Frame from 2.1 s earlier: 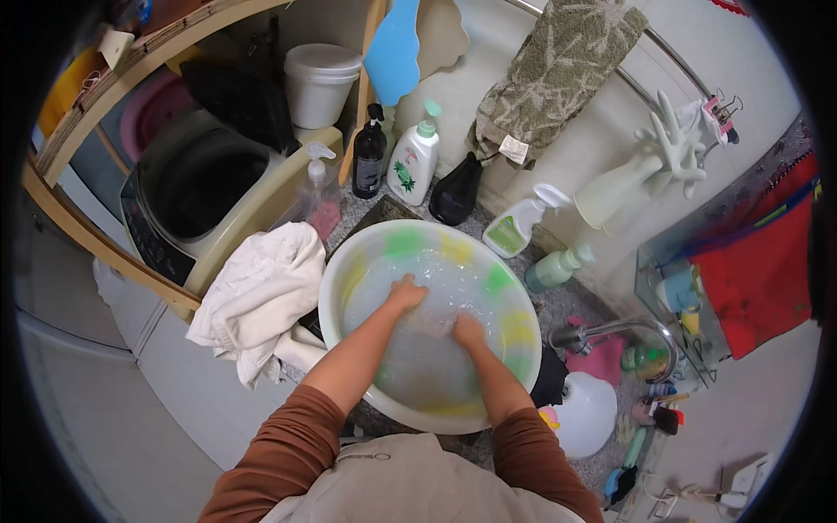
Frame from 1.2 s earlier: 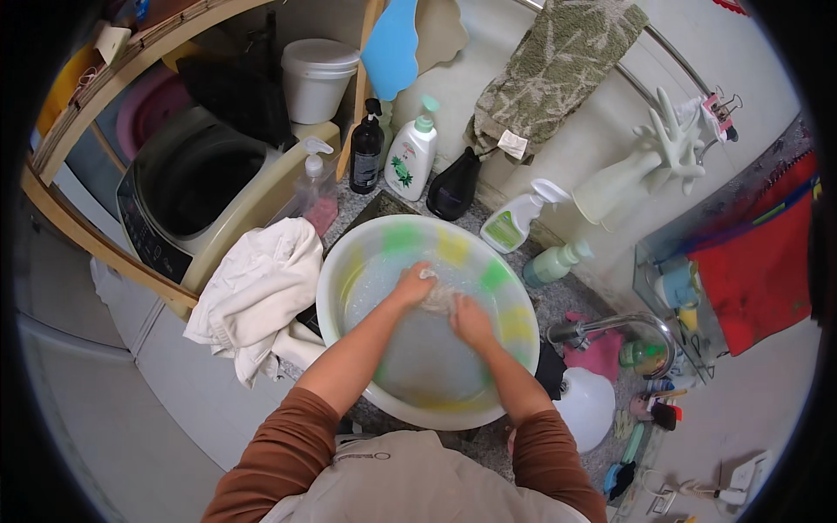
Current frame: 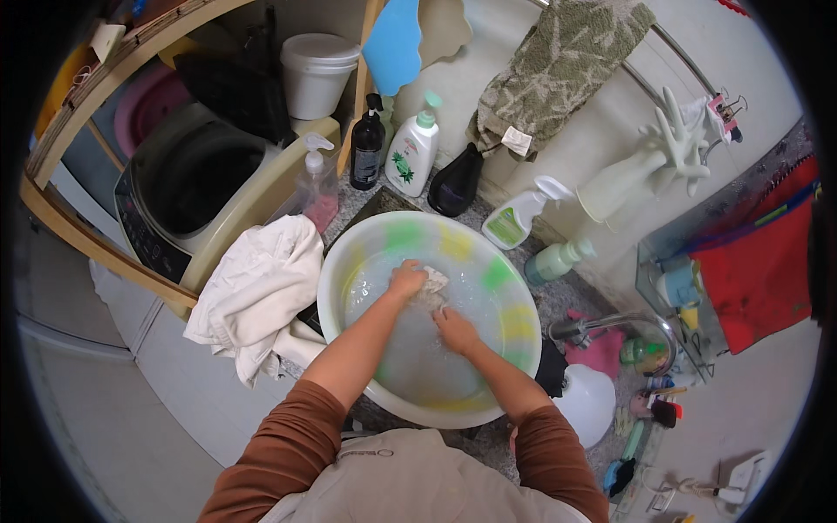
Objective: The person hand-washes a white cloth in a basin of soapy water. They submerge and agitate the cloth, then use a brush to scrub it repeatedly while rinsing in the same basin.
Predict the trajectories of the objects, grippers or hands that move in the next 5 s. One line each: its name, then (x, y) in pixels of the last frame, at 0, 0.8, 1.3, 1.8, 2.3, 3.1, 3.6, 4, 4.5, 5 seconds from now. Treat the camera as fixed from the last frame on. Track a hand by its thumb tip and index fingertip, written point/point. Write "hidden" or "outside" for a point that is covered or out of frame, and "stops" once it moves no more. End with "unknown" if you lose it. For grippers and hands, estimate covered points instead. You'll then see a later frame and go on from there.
small beige cloth: (432, 290) (446, 288) (439, 309) (459, 278) (474, 274) (466, 287) (280, 147) hidden hidden hidden
white zippered garment: (259, 294) (259, 294) (259, 294) (259, 294) (259, 294) (259, 294) (259, 294) (259, 294) (261, 291) (222, 267)
left hand: (424, 274)/(415, 265) (453, 264)/(458, 271) (425, 271)/(414, 258) (441, 255)/(461, 289) (474, 270)/(487, 271) (469, 301)/(460, 284) (249, 139)/(290, 131) (348, 206)/(364, 198) (285, 305)/(261, 249) (180, 232)/(183, 190)
right hand: (440, 332)/(438, 320) (458, 273)/(460, 267) (462, 327)/(459, 313) (498, 265)/(493, 239) (512, 267)/(507, 247) (474, 264)/(477, 244) (459, 294)/(458, 256) (435, 301)/(431, 281) (454, 333)/(450, 318) (440, 322)/(433, 298)

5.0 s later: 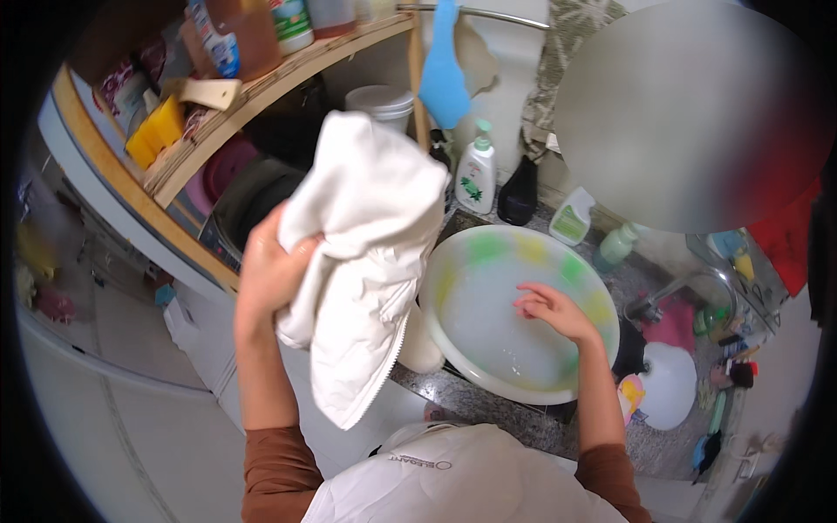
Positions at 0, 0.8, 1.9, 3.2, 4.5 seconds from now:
white zippered garment: (364, 255) (562, 218) (568, 264) (497, 326) (514, 301)
left hand: (320, 236)/(316, 207) (539, 115)/(534, 138) (514, 187)/(506, 184) (489, 321)/(486, 293) (493, 296)/(492, 275)
right hand: (529, 307)/(520, 289) (605, 247)/(596, 238) (623, 270)/(615, 258) (533, 303)/(534, 297) (535, 304)/(544, 283)

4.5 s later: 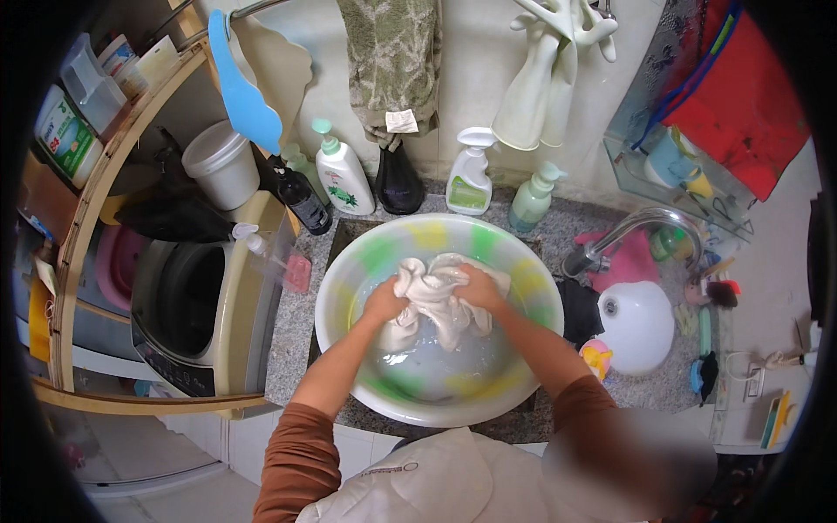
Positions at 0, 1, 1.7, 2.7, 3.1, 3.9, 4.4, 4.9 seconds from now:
white zippered garment: (429, 298) (422, 300) (430, 292) (431, 291) (425, 283) (430, 302) (440, 324) (460, 307)
left hand: (405, 301)/(398, 277) (412, 327)/(418, 305) (362, 261)/(373, 261) (429, 331)/(437, 302) (420, 312)/(417, 306) (340, 285)/(355, 286) (448, 303)/(445, 291) (453, 290)/(457, 270)
right hand: (454, 292)/(458, 264) (448, 294)/(441, 285) (491, 271)/(490, 264) (458, 322)/(452, 290) (459, 303)/(454, 283) (528, 264)/(525, 259) (469, 274)/(460, 263) (487, 289)/(479, 280)

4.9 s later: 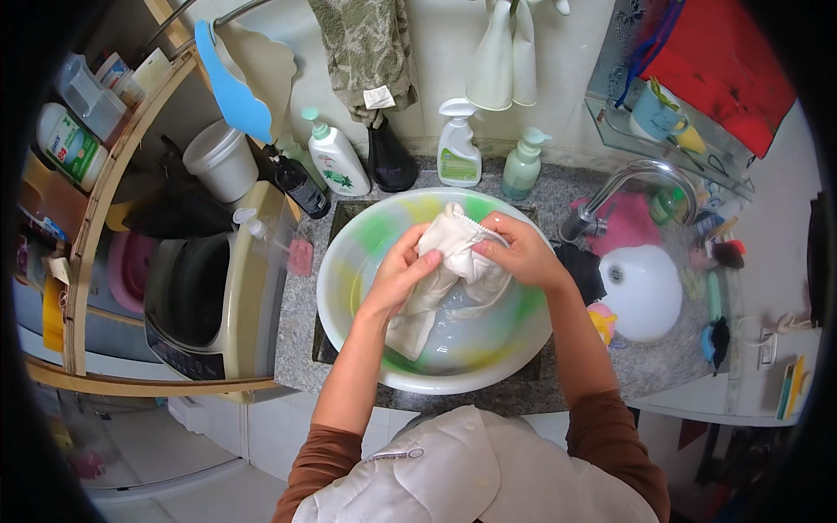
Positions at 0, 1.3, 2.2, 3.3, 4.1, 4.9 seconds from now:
white zippered garment: (451, 268) (432, 288) (437, 286) (443, 286) (420, 284) (426, 284)
pale soap bar: (588, 344) (588, 344) hidden (587, 344) (455, 224) (455, 235)
left hand: (442, 250)/(447, 231) (426, 271)/(422, 267) (431, 266)/(428, 260) (453, 274)/(456, 261) (460, 267)/(468, 250) (459, 272)/(465, 245)
right hand: (477, 249)/(469, 241) (489, 230)/(486, 237) (462, 251)/(454, 252) (586, 354)/(583, 324) (442, 225)/(449, 223) (450, 237)/(456, 226)

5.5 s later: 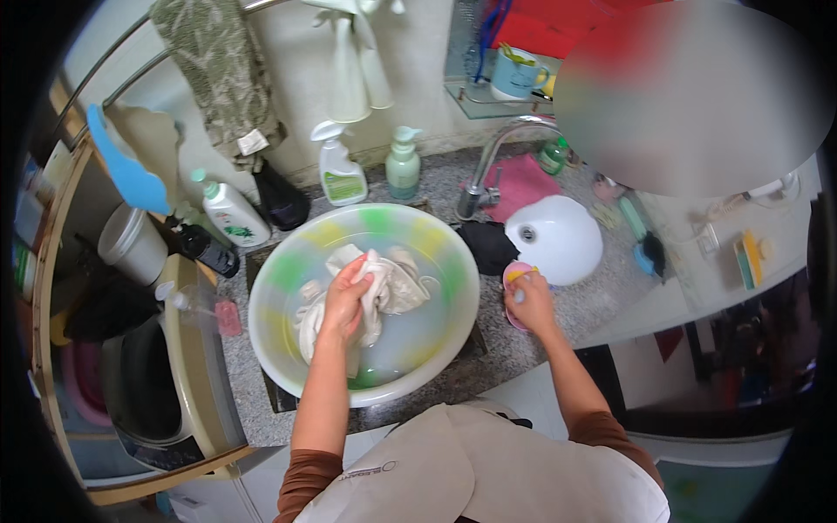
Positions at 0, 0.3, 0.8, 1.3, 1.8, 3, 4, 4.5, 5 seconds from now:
white zippered garment: (366, 294) (361, 295) (347, 295) (338, 299) (345, 298) (347, 297) (348, 298) stops
left hand: (370, 276)/(370, 256) (363, 274)/(362, 261) (344, 261)/(361, 261) (306, 272)/(321, 288) (318, 269)/(331, 281) (326, 265)/(335, 281) (346, 267)/(348, 271) (352, 279)/(349, 270) (353, 278)/(347, 271)
right hand: (509, 291)/(516, 286) (509, 291)/(512, 285) (368, 256)/(372, 264) (319, 304)/(332, 309) (328, 282)/(339, 288) (332, 279)/(342, 287) (362, 270)/(351, 271) (365, 271)/(356, 267) (358, 269)/(351, 265)

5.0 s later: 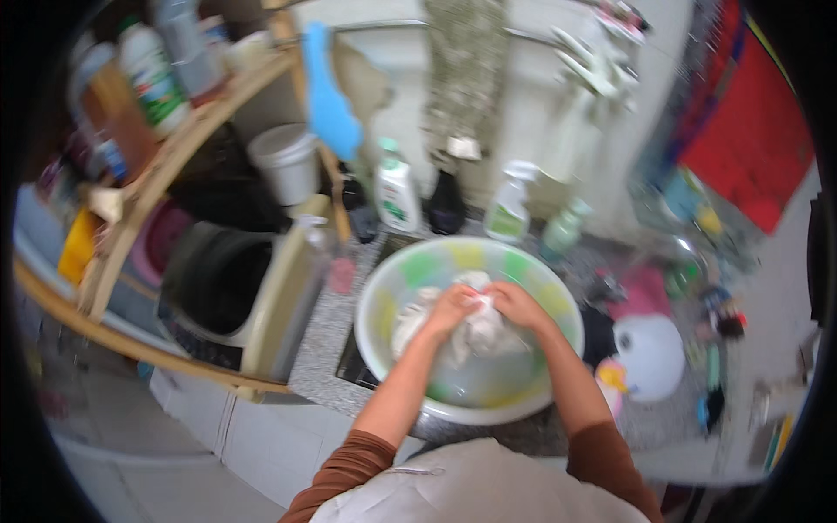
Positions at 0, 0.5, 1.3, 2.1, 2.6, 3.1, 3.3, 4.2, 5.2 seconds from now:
wooden scrub brush: (103, 201) (103, 201) (103, 201) (333, 188) (495, 292) (477, 290) (466, 316) (510, 294) (476, 287)
left hand: (480, 305)/(477, 297) (468, 293)/(468, 284) (476, 294)/(475, 279) (473, 295)/(470, 293) (462, 300)/(459, 291) (465, 310)/(470, 294) (454, 306)/(459, 289) (453, 301)/(457, 288) (462, 307)/(471, 293)
right hand: (490, 301)/(484, 294) (510, 302)/(512, 292) (358, 183)/(364, 176) (392, 255)/(385, 211) (500, 316)/(510, 295) (477, 321)/(477, 292) (472, 332)/(473, 304) (509, 310)/(512, 286) (473, 314)/(475, 288)

